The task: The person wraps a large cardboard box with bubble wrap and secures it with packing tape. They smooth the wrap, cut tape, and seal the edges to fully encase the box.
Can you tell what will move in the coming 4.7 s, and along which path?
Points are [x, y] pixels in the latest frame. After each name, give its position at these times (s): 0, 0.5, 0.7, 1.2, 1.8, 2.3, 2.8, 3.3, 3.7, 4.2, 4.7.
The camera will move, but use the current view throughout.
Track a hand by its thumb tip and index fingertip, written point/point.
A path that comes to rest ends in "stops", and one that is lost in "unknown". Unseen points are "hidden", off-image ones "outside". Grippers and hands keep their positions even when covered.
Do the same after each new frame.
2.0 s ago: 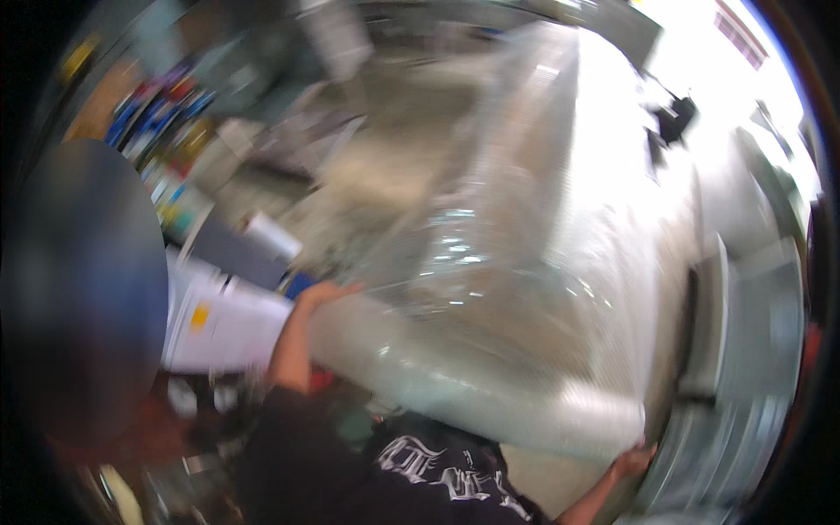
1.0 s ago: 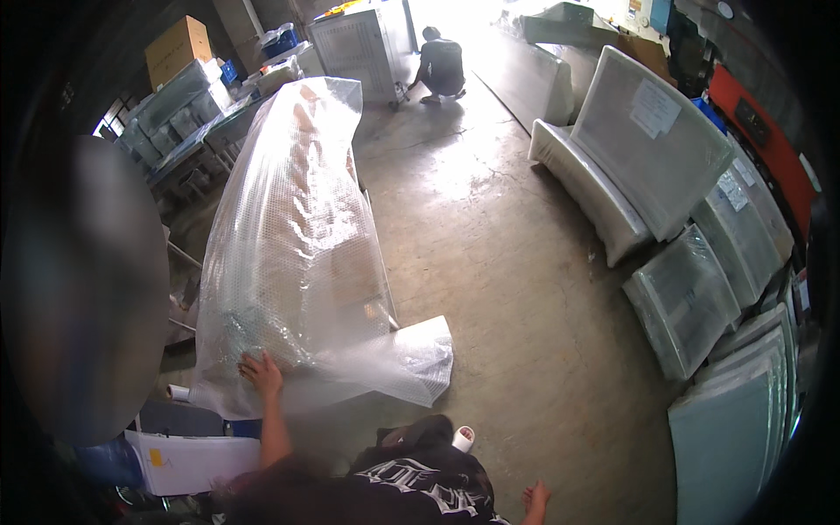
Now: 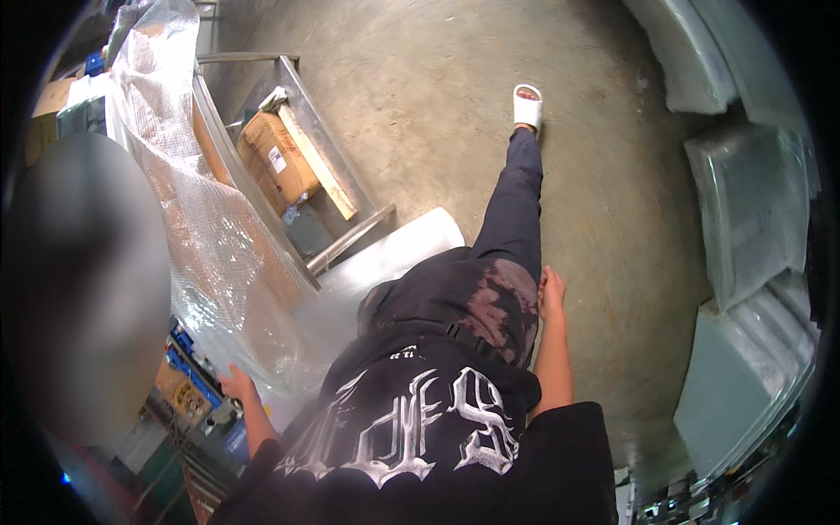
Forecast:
left hand: [230, 359]/[215, 370] [283, 225]/[281, 225] [325, 200]/[329, 210] outside/[288, 2] outside [146, 8]/[152, 8] [140, 55]/[146, 57] [124, 103]/[129, 107] [134, 117]/[140, 120] [133, 130]/[145, 131] [143, 169]/[155, 163]
right hand: [548, 267]/[542, 270] [631, 105]/[627, 114] [632, 6]/[633, 17] outside outside outside [123, 34]/[129, 33] [121, 70]/[126, 69] [125, 97]/[130, 94] [122, 160]/[126, 159] [145, 173]/[150, 171]

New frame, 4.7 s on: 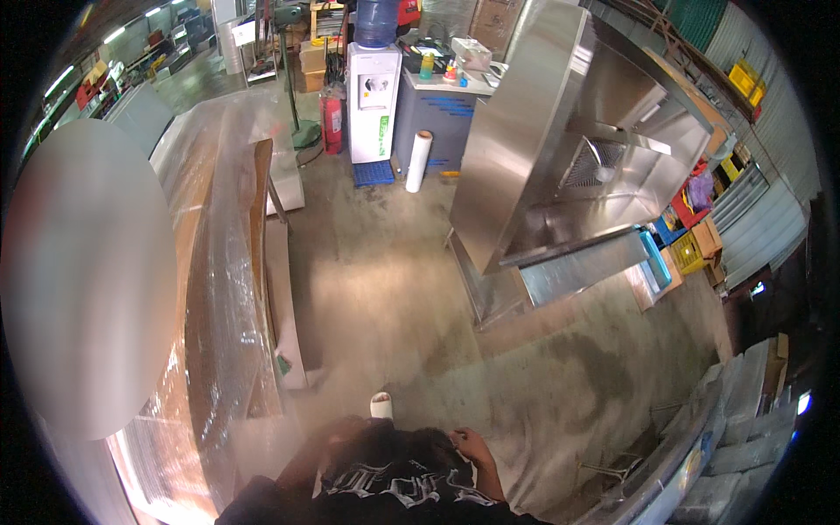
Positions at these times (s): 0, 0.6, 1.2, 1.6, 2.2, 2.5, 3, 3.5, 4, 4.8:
left hand: [373, 425]/[365, 418] [315, 329]/[308, 320] [271, 313]/[276, 306] [281, 322]/[287, 318] [312, 315]/[308, 320] [332, 342]/[325, 347] [400, 430]/[396, 434] [421, 430]/[421, 427] [377, 448]/[376, 448] [467, 511]/[465, 510]
right hand: [452, 431]/[456, 431] [400, 280]/[406, 287] [407, 321]/[407, 331] [396, 339]/[395, 350] [384, 236]/[385, 241] [357, 219]/[361, 224] [352, 334]/[354, 332] [320, 348]/[325, 345] [313, 340]/[319, 337] [343, 465]/[341, 455]

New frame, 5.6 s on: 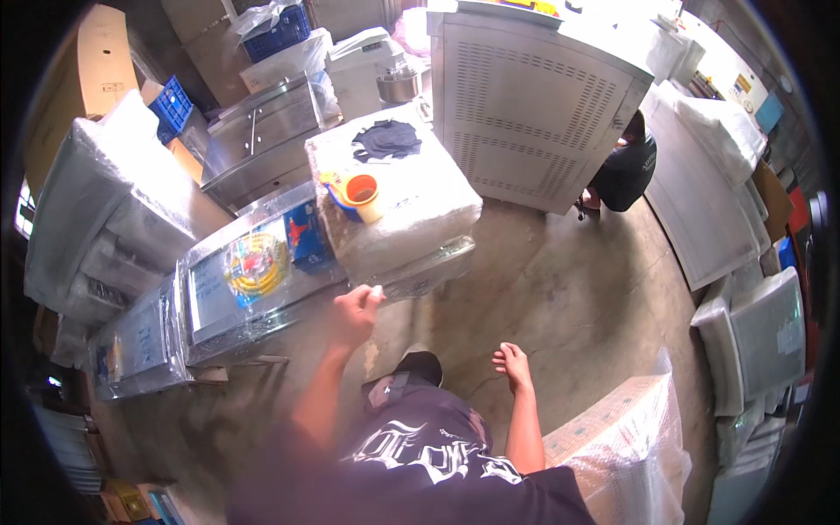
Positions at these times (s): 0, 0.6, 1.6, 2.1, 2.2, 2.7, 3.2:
left hand: [377, 300]/[376, 303] [577, 243]/[571, 248] [718, 334]/[714, 333] [740, 395]/[737, 394] [741, 405]/[739, 404] [723, 426]/[721, 423] [721, 474]/[720, 472]
right hand: [499, 347]/[498, 347] [543, 370]/[535, 376] [615, 369]/[607, 366] [665, 384]/[657, 385] [658, 392]/[652, 390] [687, 481]/[686, 477] [675, 494]/[672, 491]

